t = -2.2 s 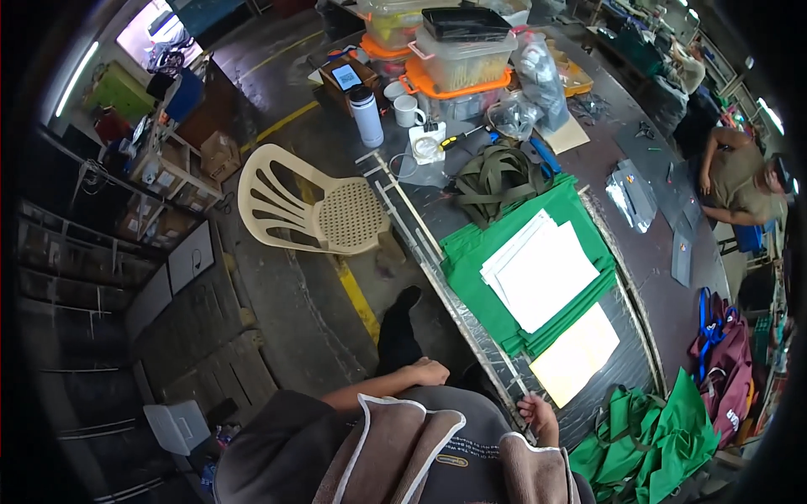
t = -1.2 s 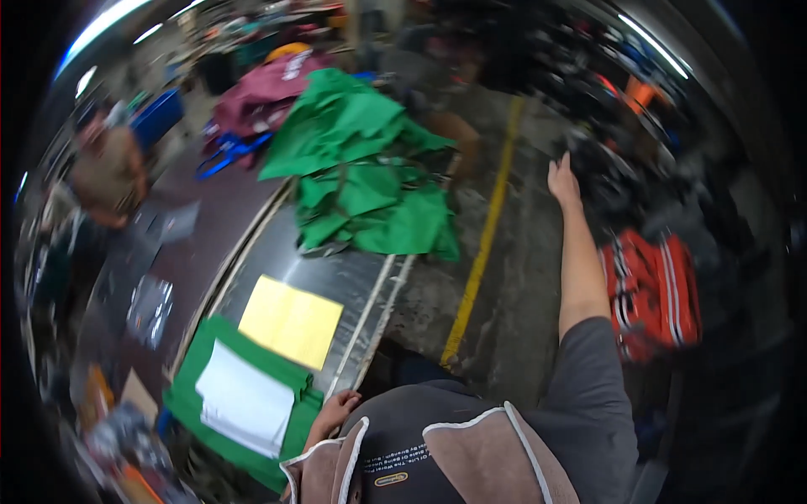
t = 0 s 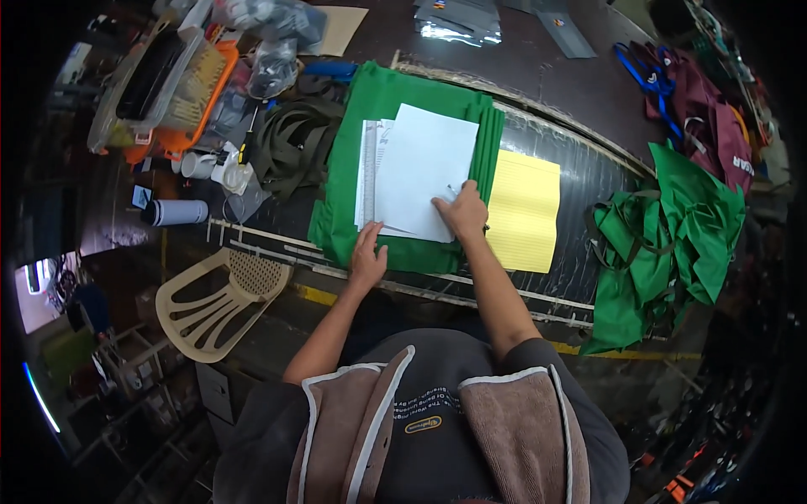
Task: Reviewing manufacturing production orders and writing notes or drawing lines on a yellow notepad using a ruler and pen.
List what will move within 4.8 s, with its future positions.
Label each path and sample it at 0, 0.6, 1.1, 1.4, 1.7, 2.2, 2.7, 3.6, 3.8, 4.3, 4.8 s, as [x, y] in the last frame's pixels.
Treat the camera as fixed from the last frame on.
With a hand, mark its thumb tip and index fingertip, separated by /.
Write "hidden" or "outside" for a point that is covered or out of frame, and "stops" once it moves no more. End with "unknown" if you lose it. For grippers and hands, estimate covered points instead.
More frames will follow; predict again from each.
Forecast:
blank white sheet: [425, 171] [486, 177] [352, 235] [323, 226] [334, 232] [353, 236] [338, 252] [341, 261] [343, 265] [344, 273] [342, 274]
black and yellow thread snips: hidden [403, 204] [403, 204] [401, 215] [389, 228] [358, 247] [342, 260] [346, 268] [347, 273] [349, 277] [348, 280]
clipped production order packet: hidden [414, 180] [414, 180] [414, 180] [414, 180] [413, 183] [423, 181] [417, 185] [412, 188] [400, 222] [402, 232]
stack of printed order forms: [372, 170] [372, 170] [372, 170] [372, 170] [372, 170] [372, 170] [372, 170] [372, 170] [372, 170] [401, 158] [412, 153]
ballpoint pen: [453, 192] [452, 205] [450, 218] [450, 225] [454, 214] [461, 193] [472, 197] [441, 142] [422, 136] [420, 168] [422, 184]
left hand: [382, 242]/[381, 219] [369, 222]/[358, 201] [313, 244]/[314, 240] [291, 245]/[291, 241] [303, 252]/[305, 248] [350, 255]/[340, 250] [332, 269]/[327, 264] [335, 276]/[331, 271] [336, 279]/[333, 275] stops
right hand: [435, 199]/[466, 189] [515, 207]/[511, 207] [422, 227]/[414, 217] [412, 215]/[411, 209] [395, 238]/[403, 234] [442, 201]/[464, 186] [459, 200]/[468, 198] [440, 145]/[437, 137] [422, 149]/[419, 133] [416, 175]/[418, 165] [419, 188]/[419, 180]

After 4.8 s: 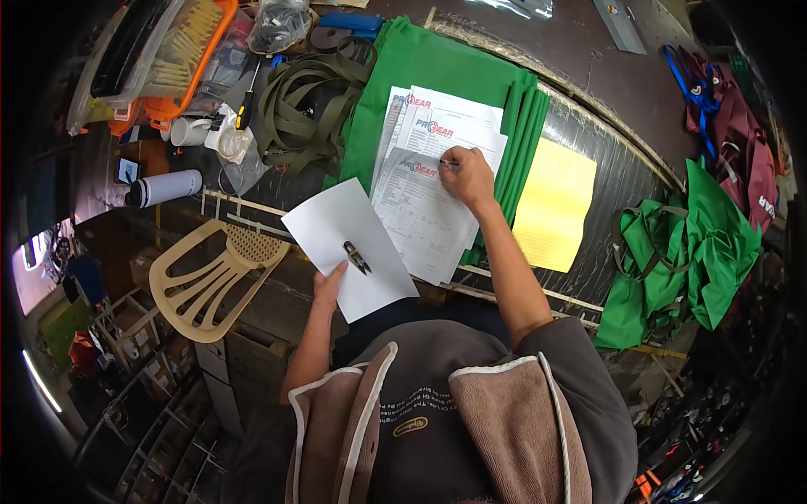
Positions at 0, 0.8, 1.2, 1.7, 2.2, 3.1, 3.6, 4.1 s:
blank white sheet: [349, 249] [356, 240] [373, 201] [353, 195] [338, 246] [339, 262] [354, 255] [363, 253]
black and yellow thread snips: [357, 257] [363, 251] [381, 216] [373, 207] [356, 254] [357, 269] [370, 259] [382, 258]
yellow lined notepad: [554, 205] [554, 205] [547, 204] [566, 246] [569, 240] stops
clipped production order packet: [422, 217] [435, 202] [435, 202] [435, 202] [422, 197] [429, 213] [434, 211] [436, 175]
stack of printed order forms: [439, 135] [439, 135] [439, 135] [439, 135] [439, 135] [423, 128] [425, 124] [417, 118]
ballpoint pen: [449, 164] hidden hidden hidden hidden hidden [434, 138] hidden
left hand: [344, 261]/[340, 255] [350, 257]/[346, 251] [365, 220]/[356, 212] [349, 220]/[344, 209] [332, 270]/[333, 261] [331, 285]/[329, 275] [345, 278]/[343, 268] [354, 277]/[352, 268]
right hand: [445, 169]/[446, 159] [541, 176]/[553, 168] [567, 230]/[572, 238] [576, 254]/[580, 253] [433, 159]/[440, 136] [433, 161]/[446, 122] [432, 161]/[443, 144] [439, 133]/[451, 93]

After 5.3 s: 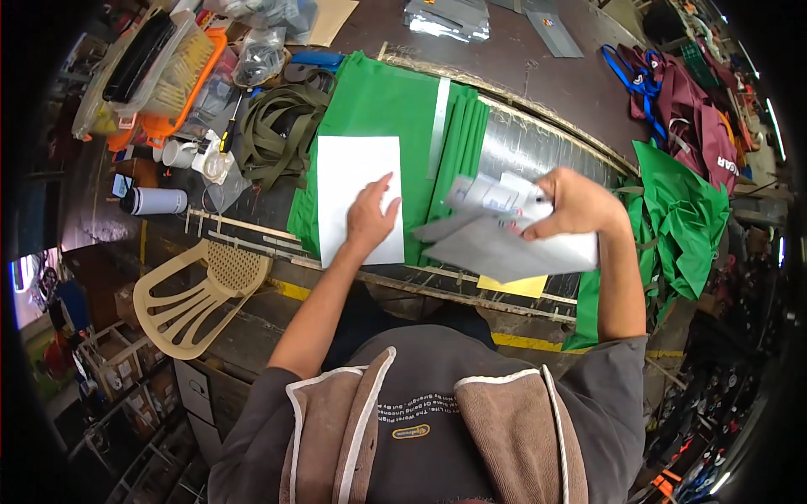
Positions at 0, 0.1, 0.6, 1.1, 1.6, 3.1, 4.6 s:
blank white sheet: [359, 199] [341, 148] stops
clipped production order packet: [511, 246] [502, 267] [457, 327] [388, 245] [378, 232] [378, 232] [469, 259]
stack of printed order forms: [492, 202] [487, 227] [464, 311] [329, 221] [384, 246] stops
metal ruler: [439, 126] [439, 126] [433, 142] [371, 136] stops
ballpoint pen: hidden hidden [548, 349] [384, 147] [421, 321] hidden hidden
left hand: [398, 201]/[389, 174] [415, 189]/[407, 172] [421, 167]/[410, 168] [293, 221]/[332, 227] [332, 271]/[325, 261] [346, 193]/[337, 175] [382, 246]/[378, 200]
right hand: [530, 239]/[538, 217] [529, 265]/[538, 242] [524, 346]/[528, 334] [386, 195]/[384, 174] [427, 322]/[427, 330] [416, 299]/[411, 290] [478, 293]/[491, 258]

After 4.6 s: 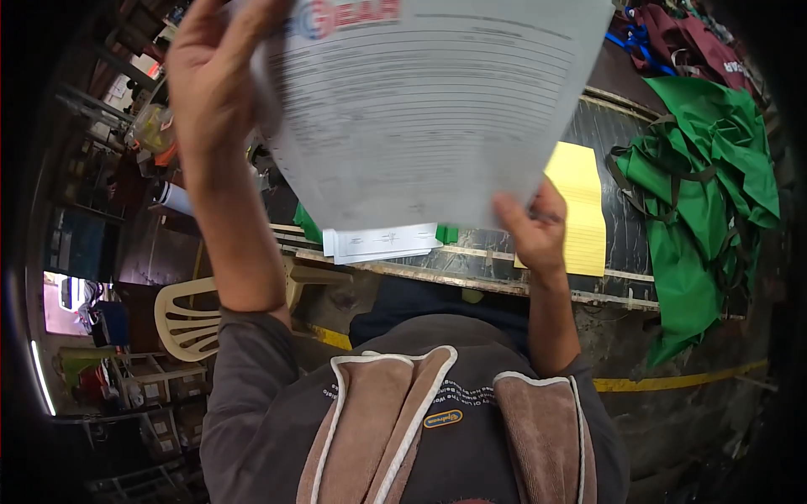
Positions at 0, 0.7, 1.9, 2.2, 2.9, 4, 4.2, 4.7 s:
yellow lined notepad: [574, 209] [574, 209] [574, 209] [574, 209] [565, 207] [542, 236] stops
clipped production order packet: [422, 107] [531, 214] [519, 205] [504, 206] [424, 213] stops
ballpoint pen: hidden hidden hidden hidden [607, 236] [540, 239] [516, 247] [503, 251]
left hand: [246, 4]/outside [402, 255]/[400, 219] [433, 262]/[437, 229] [406, 243]/[398, 217] [507, 235]/[513, 196] [429, 264]/[428, 258] [419, 252]/[419, 249] [329, 205]/[332, 191]
right hand: [484, 210]/[493, 164] [569, 265]/[569, 252] [563, 237]/[560, 230] [548, 239]/[544, 231] [593, 225]/[615, 234] [528, 236]/[537, 225] [500, 247]/[508, 235] [474, 275]/[471, 256]

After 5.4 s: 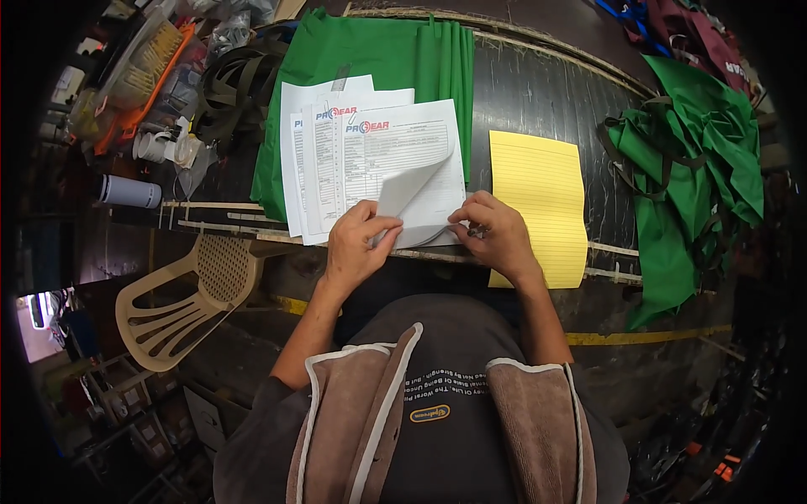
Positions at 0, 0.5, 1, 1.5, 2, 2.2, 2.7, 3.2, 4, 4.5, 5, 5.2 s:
left hand: [400, 233]/[396, 218] [398, 230]/[393, 225] [290, 185]/[271, 164] [396, 236]/[389, 209] [273, 171]/[271, 167] [258, 167]/[244, 162] [415, 250]/[410, 227] [265, 162]/[266, 164] [349, 199]/[351, 173] [348, 204]/[335, 173] [424, 250]/[423, 224] [421, 246]/[422, 229]
right hand: [461, 227]/[457, 219] [457, 223]/[458, 200] [456, 234]/[452, 204] [436, 195]/[433, 174] [460, 251]/[454, 227] [464, 248]/[455, 232] [455, 230]/[453, 220] [460, 237]/[450, 223] [467, 240]/[459, 231] stops

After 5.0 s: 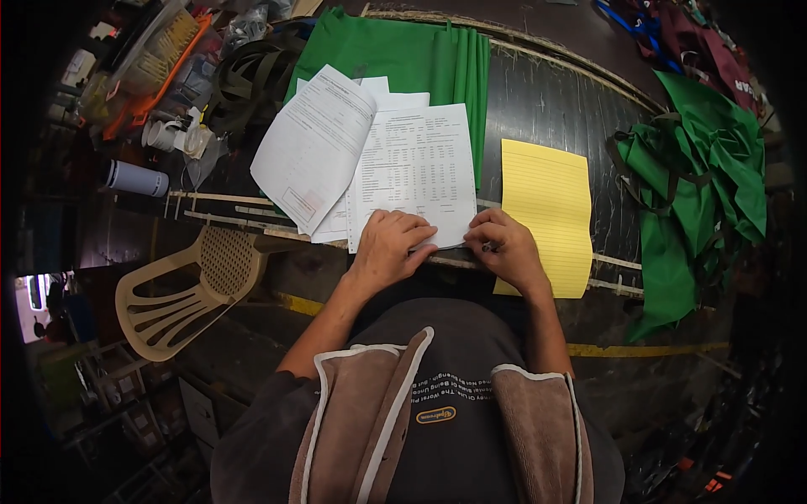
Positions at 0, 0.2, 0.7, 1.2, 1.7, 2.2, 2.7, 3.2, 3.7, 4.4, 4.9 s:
ballpoint pen: [487, 246] [488, 245] [487, 236] hidden hidden hidden hidden hidden hidden [524, 226] [523, 249]
left hand: [431, 254]/[432, 228] [429, 250]/[431, 233] [421, 235]/[421, 230] [274, 167]/[272, 165] [239, 177]/[243, 178] [239, 179]/[243, 181] [240, 179]/[244, 180] [240, 180]/[243, 180] [241, 180]/[243, 180] [485, 247]/[481, 234] [486, 257]/[496, 240]
right hand: [474, 242]/[469, 235] [471, 243]/[470, 235] [469, 240]/[471, 198] [474, 246]/[462, 235] [477, 244]/[464, 235] [475, 244]/[464, 235] [476, 245]/[464, 237] [478, 245]/[465, 237] [475, 246]/[467, 236] [528, 208]/[499, 224] [529, 251]/[528, 246]

